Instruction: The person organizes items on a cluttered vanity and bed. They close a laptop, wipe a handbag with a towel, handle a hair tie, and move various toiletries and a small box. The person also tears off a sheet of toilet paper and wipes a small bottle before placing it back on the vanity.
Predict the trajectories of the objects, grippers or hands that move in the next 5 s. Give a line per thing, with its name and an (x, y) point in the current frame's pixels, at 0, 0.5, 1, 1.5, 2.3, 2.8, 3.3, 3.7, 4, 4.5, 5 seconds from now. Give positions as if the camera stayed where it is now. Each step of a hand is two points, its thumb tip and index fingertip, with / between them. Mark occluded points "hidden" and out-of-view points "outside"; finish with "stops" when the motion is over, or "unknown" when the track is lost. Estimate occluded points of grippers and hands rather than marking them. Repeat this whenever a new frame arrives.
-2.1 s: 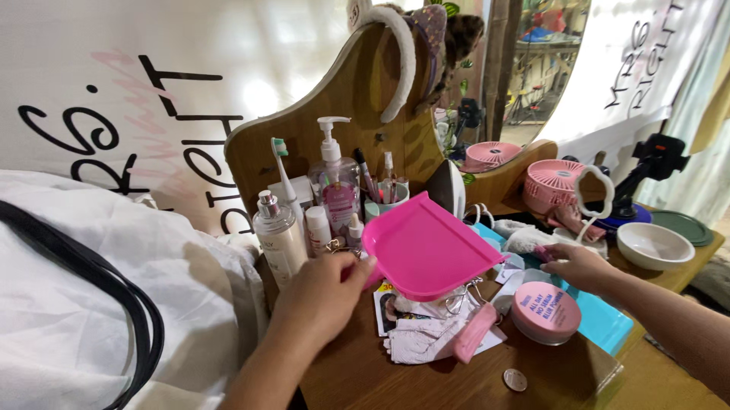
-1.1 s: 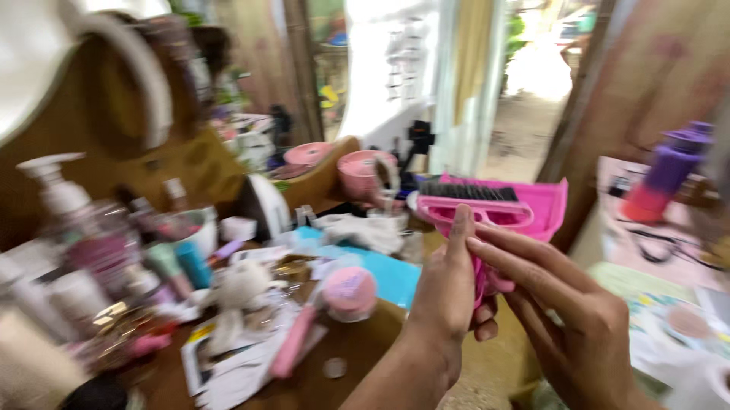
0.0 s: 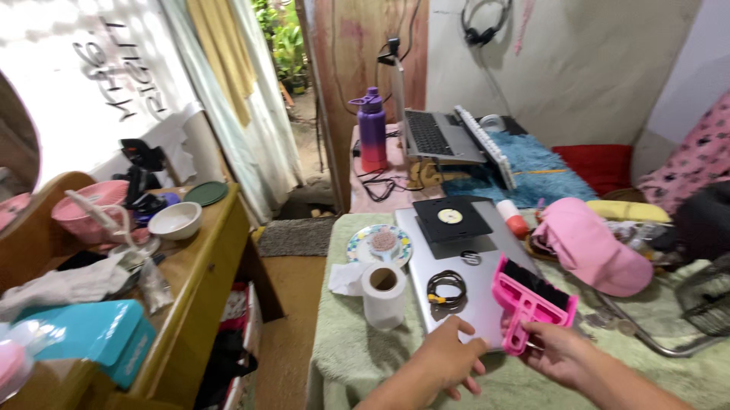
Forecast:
small pink dustpan: (532, 302) (503, 284) (477, 275) stops
pink hand brush with black bristles: (533, 294) (501, 274) (496, 268) stops
pink-handled comb: outside outside outside outside outside (309, 274) (336, 253) (326, 245) stops
toilet paper roll: (384, 295) (384, 295) (384, 295) (384, 295) (384, 295) (384, 295) (384, 295) (389, 289) (379, 208) (323, 217) (289, 180)
sheet of toilet paper: hidden hidden hidden hidden hidden hidden hidden hidden (321, 256) (276, 184) (238, 222)
left hand: (487, 342)/(470, 331) (405, 274)/(395, 243) (246, 273)/(252, 263) outside outside (325, 294)/(325, 293) (338, 288)/(343, 268) (347, 271)/(351, 269) (305, 227)/(318, 217) (256, 163)/(279, 162) (238, 202)/(260, 223)
right hand: (523, 318)/(510, 318) (498, 309)/(497, 311) (347, 218)/(337, 228) (31, 353)/(39, 327) (19, 279)/(18, 288) (352, 285)/(355, 299) (398, 309)/(397, 291) (397, 273)/(401, 271) (408, 193)/(387, 216) (340, 207)/(334, 229) (301, 151)/(290, 178)

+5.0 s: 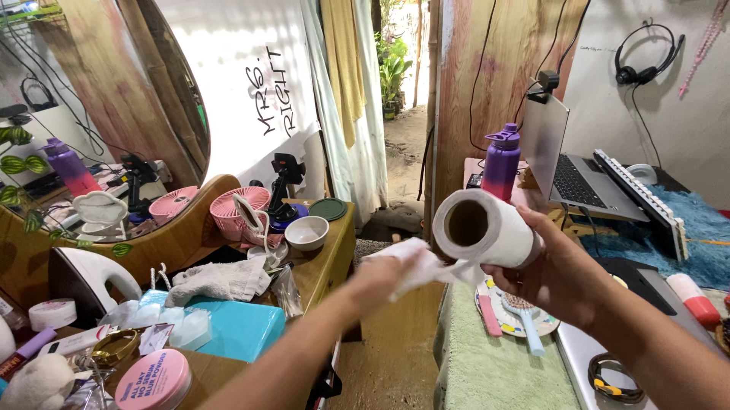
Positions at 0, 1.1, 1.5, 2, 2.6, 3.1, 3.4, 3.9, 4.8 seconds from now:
toilet paper roll: (485, 230) (512, 312) (521, 354) hidden hidden hidden hidden hidden hidden
sheet of toilet paper: (416, 264) (334, 268) (328, 297) (257, 299) outside outside outside outside outside
left hand: (427, 246)/(433, 268) (302, 269)/(298, 274) (291, 287)/(300, 284) (283, 303)/(261, 289) outside outside outside outside outside
right hand: (521, 205)/(485, 227) (524, 304)/(530, 307) (514, 368)/(530, 351) (279, 298)/(239, 321) (105, 361)/(96, 376) outside outside outside outside

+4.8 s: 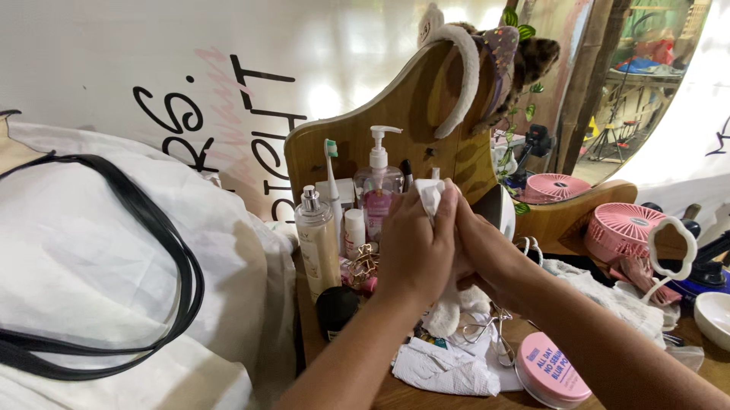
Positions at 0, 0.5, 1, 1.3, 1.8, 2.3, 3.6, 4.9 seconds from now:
sheet of toilet paper: (430, 199) (441, 174) (462, 193) (504, 191) (572, 269) (664, 338) (496, 368) (514, 226)
small pink bottle with mint cap: (440, 216) (461, 204) (502, 218) (560, 234) (609, 262) (719, 338) (537, 363) hidden
left hand: (448, 191)/(446, 196) (434, 154)/(439, 186) (469, 179)/(482, 188) (530, 182)/(524, 193) (546, 229)/(576, 273) (673, 292)/(676, 324) (475, 330)/(486, 324) (519, 234)/(513, 241)
right hand: (458, 195)/(425, 216) (473, 176)/(457, 227) (477, 231)/(464, 240) (563, 228)/(527, 240) (638, 248)/(603, 280) (722, 318)/(649, 322) (531, 303)/(529, 325) (538, 258)/(529, 260)

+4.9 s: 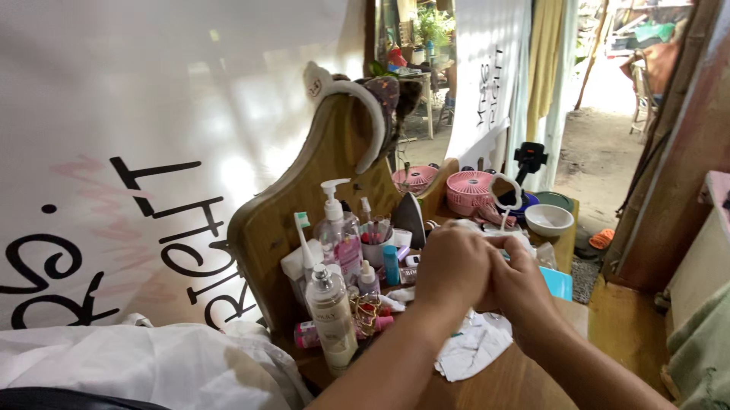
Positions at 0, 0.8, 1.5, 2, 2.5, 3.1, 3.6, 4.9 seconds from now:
sheet of toilet paper: (468, 228) (491, 332) (522, 254) (512, 257) (545, 269) (511, 283) (508, 252) (583, 278)
small pink bottle with mint cap: hidden (484, 231) hidden hidden hidden (590, 295) (572, 291) hidden
round pink powder jar: hidden hidden hidden hidden hidden (541, 315) (536, 260) (601, 264)
left hand: (479, 232)/(470, 239) (478, 232)/(480, 247) (532, 255)/(495, 236) (520, 257)/(510, 268) (519, 273)/(518, 287) (527, 288)/(501, 266) (545, 273)/(501, 233) (572, 257)/(548, 257)
right hand: (490, 243)/(479, 247) (495, 227)/(478, 243) (512, 240)/(488, 250) (538, 258)/(515, 289) (570, 271)/(533, 301) (589, 288)/(585, 263) (563, 294)/(556, 262) (595, 230)/(543, 260)

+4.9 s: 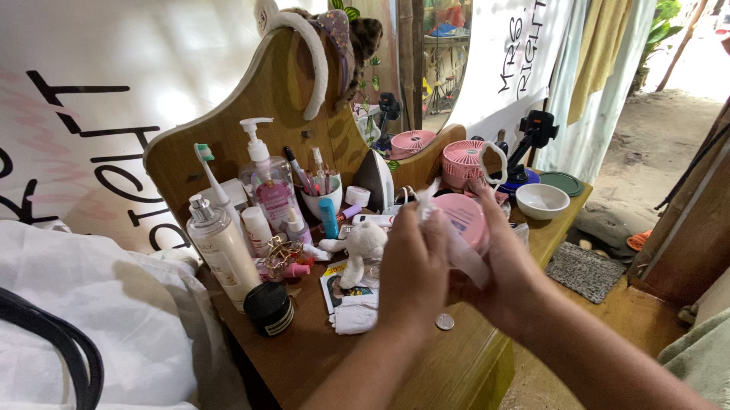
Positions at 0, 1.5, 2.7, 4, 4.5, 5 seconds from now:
sheet of toilet paper: (451, 239) (326, 269) (400, 216) (349, 262) (131, 184) (231, 282)
round pink powder jar: (459, 224) (461, 312) stops
small black jar: (269, 307) (332, 284) (425, 204) (429, 214) (423, 256) (422, 254)
left hand: (436, 215)/(430, 217) (349, 285)/(323, 255) (375, 205)/(403, 217) (342, 240)/(353, 261) (126, 188)/(119, 192) (265, 269)/(220, 272)
right hand: (479, 195)/(434, 222) (422, 268)/(410, 264) (420, 215)/(425, 213) (421, 238)/(432, 195) (418, 272)/(422, 230) (365, 289)/(368, 264)

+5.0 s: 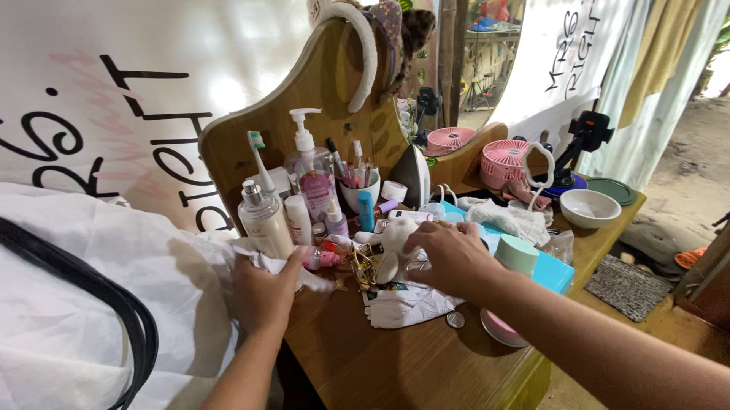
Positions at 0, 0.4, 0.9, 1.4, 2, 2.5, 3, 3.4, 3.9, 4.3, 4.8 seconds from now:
sheet of toilet paper: (274, 262) (379, 248) (473, 199) (484, 155) (456, 143) (446, 152) (421, 228) (410, 269) stops
tall cream perfume spray bottle: (267, 228) (409, 230) (515, 250) (514, 280) (524, 262) (505, 263) (552, 206) (587, 176) (583, 192) (560, 200) (561, 205)
left hand: (307, 252)/(263, 251) (427, 289)/(409, 263) (480, 202)/(483, 203) (487, 155)/(507, 194) (504, 144)/(508, 157) (482, 155)/(478, 175) (443, 222)/(416, 238) (442, 189)/(436, 190) (413, 224)/(418, 219) (434, 195)/(437, 193) (486, 99)/(466, 98)
right hand: (405, 282)/(408, 257) (397, 262)/(398, 230) (512, 217)/(497, 221) (524, 203)/(485, 213) (491, 247)/(465, 289) (451, 262)/(461, 272) (531, 181)/(501, 213) (575, 153)/(548, 189) (557, 187)/(554, 207) (539, 194)/(540, 213) (532, 204)/(533, 219)

